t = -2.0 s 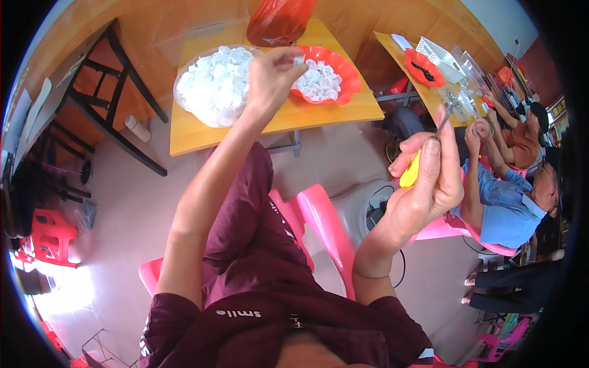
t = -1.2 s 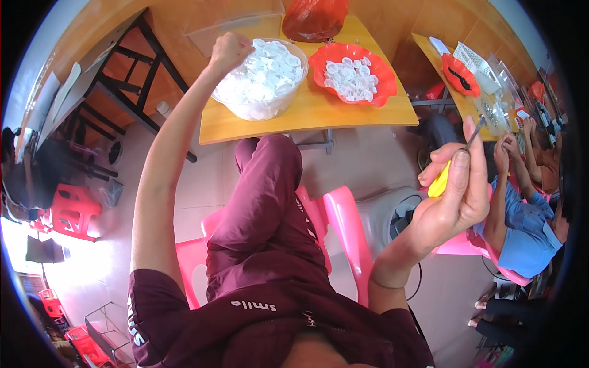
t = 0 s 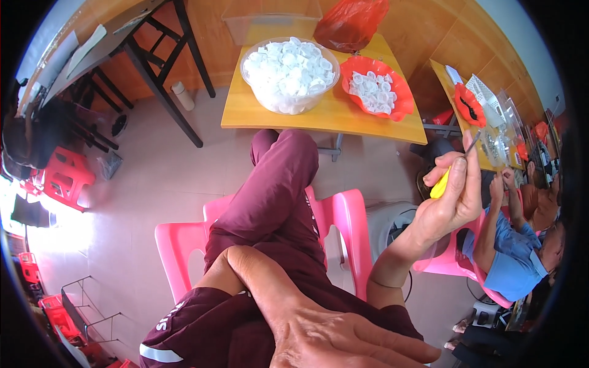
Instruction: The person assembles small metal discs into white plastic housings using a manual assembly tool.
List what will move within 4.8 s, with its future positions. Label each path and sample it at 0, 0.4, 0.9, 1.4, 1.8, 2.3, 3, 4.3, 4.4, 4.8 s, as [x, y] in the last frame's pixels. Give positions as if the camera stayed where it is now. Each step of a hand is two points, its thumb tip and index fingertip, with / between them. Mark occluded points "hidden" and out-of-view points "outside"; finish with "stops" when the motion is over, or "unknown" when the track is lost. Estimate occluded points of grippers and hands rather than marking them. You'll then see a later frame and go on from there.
yellow-handled metal pick tool: [449, 175] [448, 177] [444, 174] [441, 173] [433, 176] [429, 168] [421, 170] [448, 194] [449, 194] [444, 189]
right hand: [459, 159]/[467, 133] [459, 161]/[467, 135] [455, 158]/[463, 133] [450, 156]/[459, 130] [443, 155]/[450, 128] [436, 150]/[442, 124] [431, 151]/[437, 125] [466, 185]/[474, 150] [463, 184]/[473, 150] [453, 177]/[464, 148]

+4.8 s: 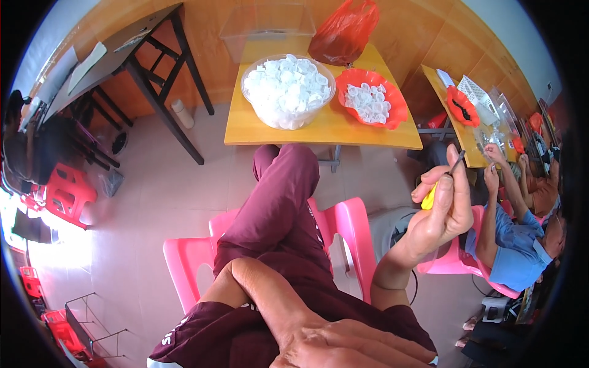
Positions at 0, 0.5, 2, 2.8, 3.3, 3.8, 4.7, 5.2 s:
yellow-handled metal pick tool: [436, 189] [430, 188] [440, 200] [349, 179] [328, 175] stops
right hand: [444, 177]/[452, 149] [439, 172]/[445, 144] [457, 187]/[463, 154] [401, 142]/[400, 122] [332, 176]/[330, 175] [331, 177]/[330, 175] [336, 176]/[336, 175] [338, 178]/[337, 177]

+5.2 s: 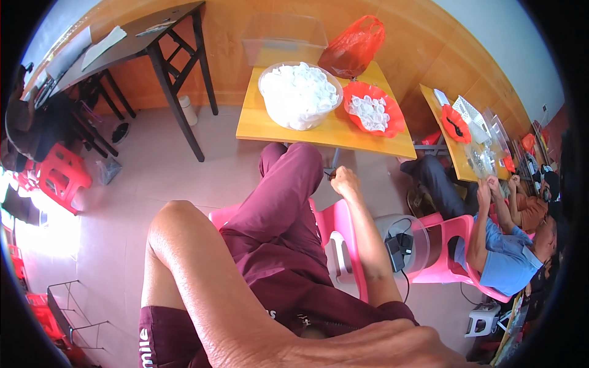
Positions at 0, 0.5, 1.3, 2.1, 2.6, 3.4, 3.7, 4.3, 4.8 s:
left hand: outside outside [415, 362]/outside [446, 317]/[445, 356] [461, 311]/[448, 355] [282, 181]/[265, 160] [244, 178]/[234, 171] [315, 90]/[302, 88] [312, 75]/[312, 76]

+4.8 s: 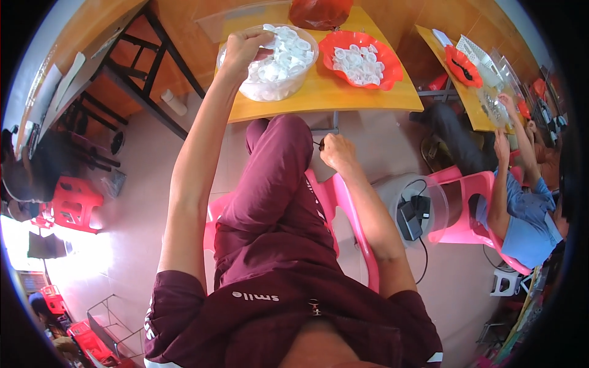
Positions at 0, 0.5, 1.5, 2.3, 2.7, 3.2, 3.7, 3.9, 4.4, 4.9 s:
yellow-handled metal pick tool: [320, 145] [315, 138] [314, 150] [278, 144] [277, 146] [276, 147] [323, 167] [324, 164] [323, 164] [278, 146]
white round plastic housing: [269, 44] [292, 140] [290, 148] [270, 146] stops
left hand: [271, 37]/[274, 38] [282, 135]/[292, 128] [271, 155]/[291, 134] [255, 155]/[265, 128] [259, 154]/[265, 130] [258, 155]/[266, 132] [260, 152]/[268, 131] [259, 151]/[269, 130] [259, 148]/[269, 128] [264, 149]/[269, 129]
right hand: [326, 146]/[327, 147] [290, 148]/[291, 120] [278, 166]/[292, 132] [297, 160]/[276, 141] [293, 159]/[275, 142] [293, 159]/[272, 145] [297, 158]/[277, 142] stops

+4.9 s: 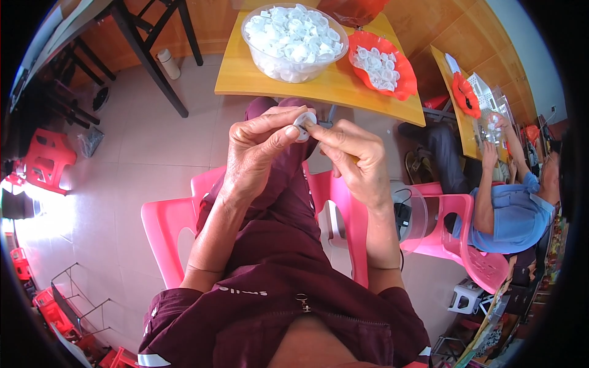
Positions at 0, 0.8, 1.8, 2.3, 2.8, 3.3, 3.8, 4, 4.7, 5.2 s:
yellow-handled metal pick tool: [308, 130] [316, 126] [323, 136] [322, 136] [355, 175] [355, 175] [349, 171] [346, 168] [325, 132] [324, 129]
white round plastic housing: [305, 125] [308, 121] [320, 132] [320, 131] [320, 131] [320, 131] [317, 128] [316, 127] [321, 130] [322, 130]
left hand: [297, 130]/[303, 110] [290, 121]/[303, 103] [303, 128]/[318, 115] [306, 131]/[318, 116] [308, 131]/[317, 116] [309, 133]/[317, 118] [311, 133]/[315, 119] [310, 135]/[314, 119] [306, 130]/[314, 114] [310, 134]/[317, 113]
right hand: [322, 146]/[311, 126] [334, 151]/[322, 128] [336, 160]/[329, 136] [334, 159]/[327, 135] [334, 157]/[327, 136] [334, 157]/[327, 136] [337, 153]/[323, 132] [335, 153]/[322, 132] [338, 159]/[332, 133] [335, 154]/[331, 130]

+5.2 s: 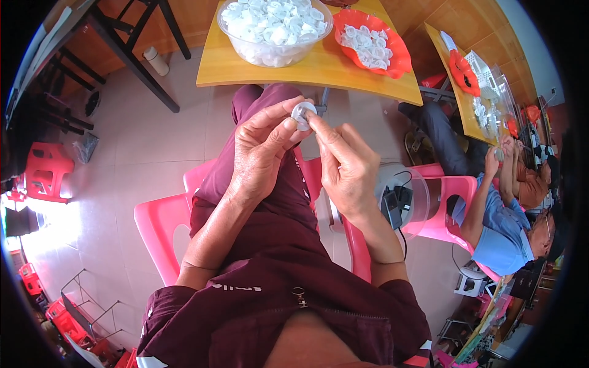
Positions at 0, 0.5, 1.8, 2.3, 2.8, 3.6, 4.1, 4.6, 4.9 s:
yellow-handled metal pick tool: [306, 114] [303, 113] hidden [334, 140] [334, 141] [339, 144] [336, 143] [333, 144] [342, 143]

